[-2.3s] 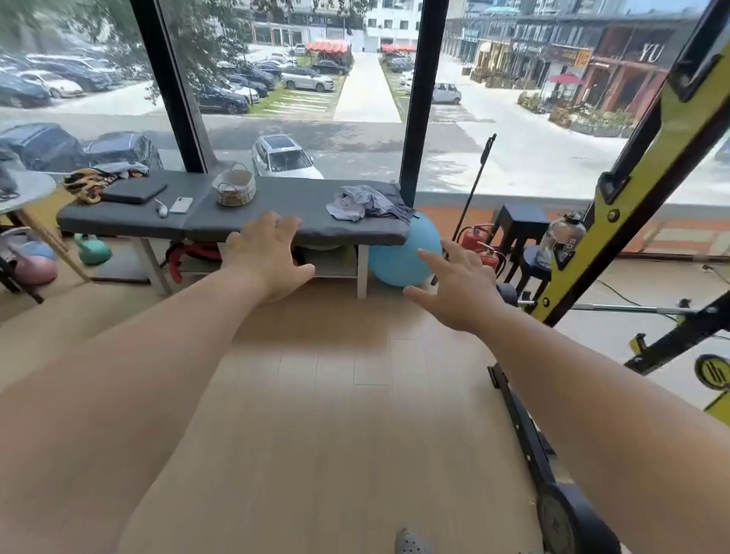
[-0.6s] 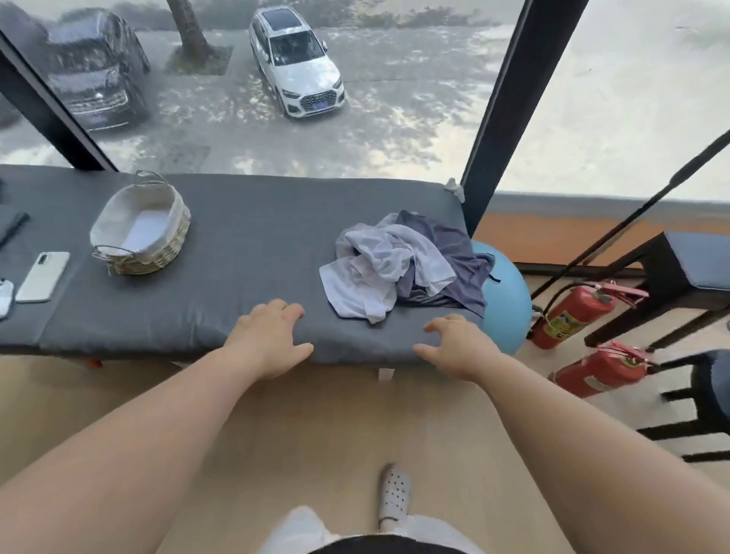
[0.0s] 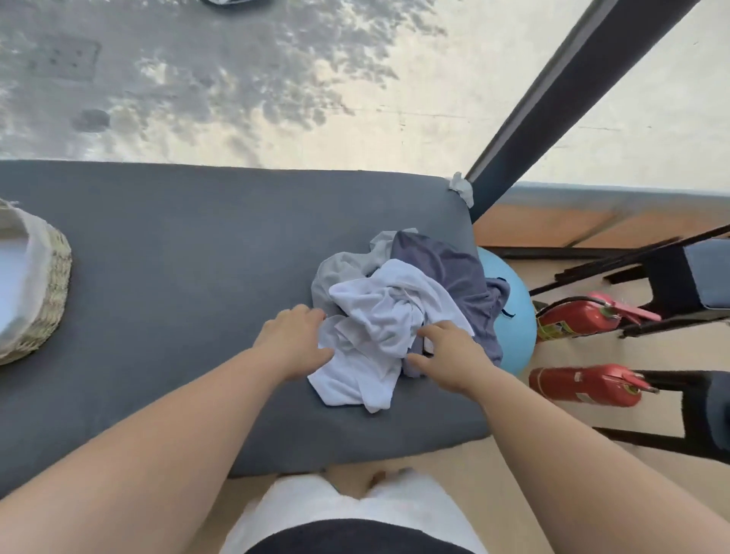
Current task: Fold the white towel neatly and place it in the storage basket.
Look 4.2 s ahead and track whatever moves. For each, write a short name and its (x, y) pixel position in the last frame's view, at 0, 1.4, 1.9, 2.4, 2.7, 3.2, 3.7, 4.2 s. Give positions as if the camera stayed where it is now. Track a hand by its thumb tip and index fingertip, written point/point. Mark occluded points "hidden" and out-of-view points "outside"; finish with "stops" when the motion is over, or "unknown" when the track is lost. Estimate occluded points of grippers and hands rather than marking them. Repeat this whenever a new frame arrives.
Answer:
white towel: (382, 314) (389, 393) (348, 415) (344, 400) (347, 391) (339, 399) (352, 389) (338, 368)
white towel: hidden (395, 329) (361, 321) (343, 299) (331, 259) stops
purple towel: (462, 286) (462, 286) (444, 297) (431, 263) (428, 219) (425, 256) stops
gray towel: (346, 268) (346, 268) (346, 268) (334, 245) (324, 194) hidden hidden hidden
left hand: (332, 346)/(322, 319) (349, 370)/(340, 372) (320, 362)/(317, 363) (312, 330)/(308, 334) (314, 321)/(311, 322) (312, 330)/(311, 333) (303, 329)/(301, 335) (355, 342)/(345, 321)
right hand: (407, 356)/(417, 332) (468, 366)/(482, 373) (384, 370)/(387, 336) (363, 310)/(360, 286) (358, 247)/(355, 224) (382, 365)/(391, 346) (413, 332)/(411, 327) (429, 332)/(433, 336)

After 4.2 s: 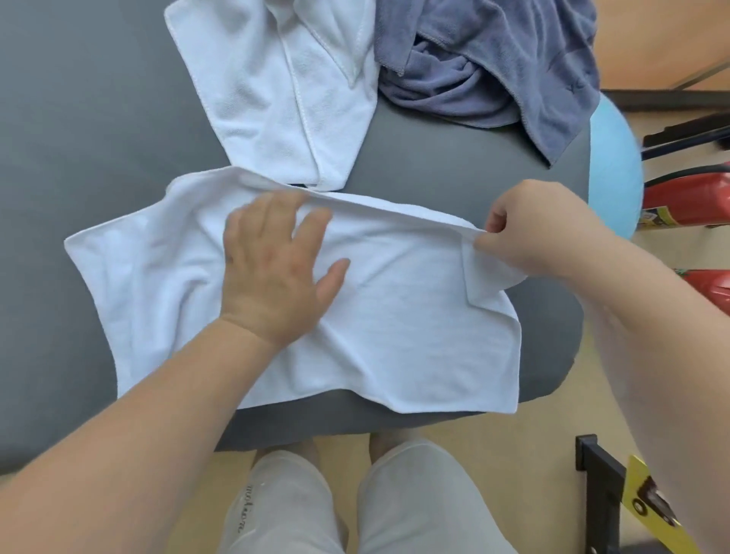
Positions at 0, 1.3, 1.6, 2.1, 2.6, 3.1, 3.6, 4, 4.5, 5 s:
white towel: (314, 297) (322, 300) (316, 298) (368, 284) (373, 294) (365, 305) (361, 301) (341, 300) (315, 303) (268, 318)
left hand: (336, 257)/(316, 217) (379, 329)/(347, 248) (443, 345)/(428, 256) (484, 336)/(478, 237) (482, 346)/(468, 248) (306, 285)/(273, 215) (124, 240)/(122, 243) (118, 241)/(96, 234) (160, 382)/(107, 386) (100, 405)/(81, 396)
right hand: (484, 237)/(493, 244) (471, 272)/(504, 229) (532, 275)/(547, 254) (571, 266)/(576, 280) (484, 262)/(513, 215) (440, 229)/(478, 177) (248, 299)/(256, 236) (237, 285)/(252, 230) (77, 285)/(81, 230) (32, 266)/(76, 194)

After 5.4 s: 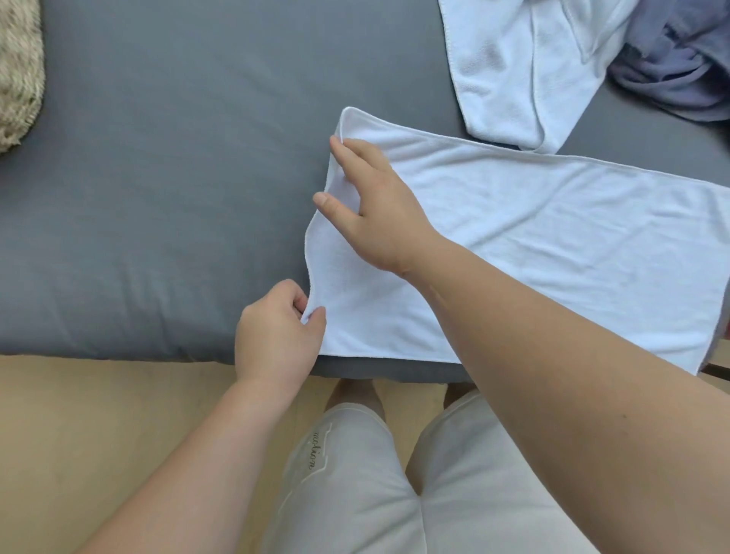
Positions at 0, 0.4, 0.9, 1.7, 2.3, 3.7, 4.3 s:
white towel: (513, 257) (567, 265) (610, 264) (628, 274) (645, 280) (401, 252) (412, 246)
left hand: (312, 310)/(299, 320) (426, 326)/(422, 330) (632, 347)/(628, 346) (675, 373)/(672, 366) (522, 305)/(507, 316) (383, 296)/(357, 303) (445, 348)/(446, 342)
right hand: (320, 193)/(337, 140) (419, 167)/(424, 126) (647, 220)/(671, 154) (690, 255)/(717, 189) (555, 242)/(554, 205) (427, 195)/(430, 171) (460, 218)/(462, 177)

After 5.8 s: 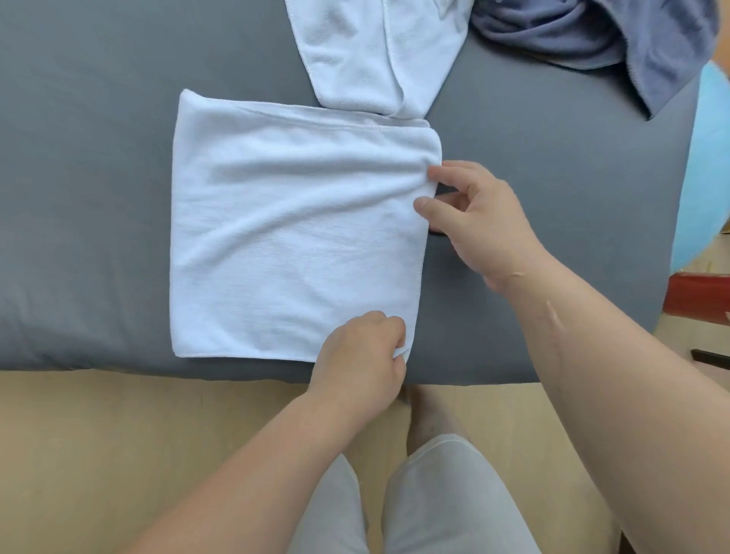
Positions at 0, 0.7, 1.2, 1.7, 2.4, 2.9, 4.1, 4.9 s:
white towel: (302, 228) (307, 237) (296, 230) (296, 236) (314, 187) (311, 237) (308, 254) (320, 255)
left hand: (391, 348)/(393, 348) (251, 170)/(250, 141) (200, 89)/(202, 82) (211, 127)/(209, 117) (180, 77)/(182, 74) (162, 278)/(181, 271) (206, 324)/(198, 316) (278, 270)/(240, 195)
right hand: (419, 199)/(422, 172) (399, 153)/(406, 116) (405, 145)/(413, 121) (402, 130)/(413, 120) (443, 88)/(442, 88) (444, 280)/(429, 273) (377, 284)/(410, 286) (370, 242)/(413, 182)

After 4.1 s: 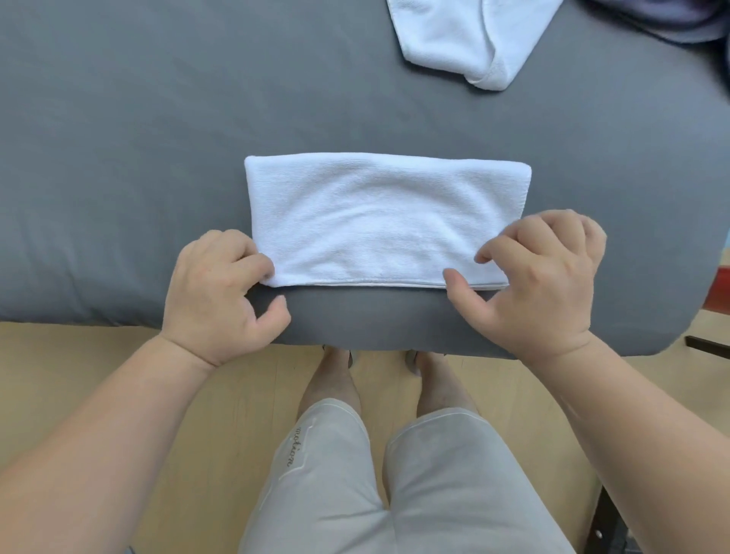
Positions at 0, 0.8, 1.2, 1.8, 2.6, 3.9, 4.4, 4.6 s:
white towel: (386, 220) (387, 222) (389, 221) (389, 219) (484, 218) (470, 222) (467, 232) (458, 250)
left hand: (274, 286)/(262, 278) (345, 235)/(310, 153) (273, 195)/(229, 157) (275, 183)/(259, 170) (546, 179)/(547, 118) (509, 277)/(489, 178) (456, 235)/(423, 158) (446, 247)/(393, 167)
right hand: (459, 255)/(489, 259) (441, 212)/(489, 153) (336, 217)/(377, 143) (340, 215)/(386, 149) (551, 207)/(514, 199) (513, 243)/(536, 217) (488, 246)/(478, 200) (485, 290)/(498, 249)

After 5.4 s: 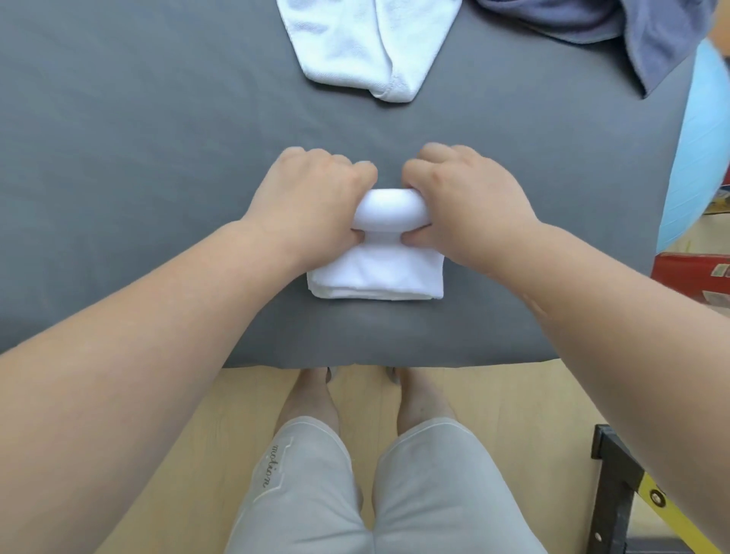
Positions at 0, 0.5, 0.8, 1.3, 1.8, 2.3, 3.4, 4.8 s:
white towel: (379, 246) (381, 227) (369, 232) (370, 236) (374, 234) (374, 262) hidden outside
left hand: (354, 218)/(344, 196) (356, 245)/(358, 177) (367, 288)/(359, 210) (383, 208)/(371, 146) (371, 208)/(362, 156) (365, 267)/(346, 229) unknown
right hand: (410, 231)/(419, 199) (428, 229)/(405, 189) (391, 312)/(404, 233) (407, 231)/(412, 184) (364, 197)/(382, 145) (400, 280)/(396, 229) unknown

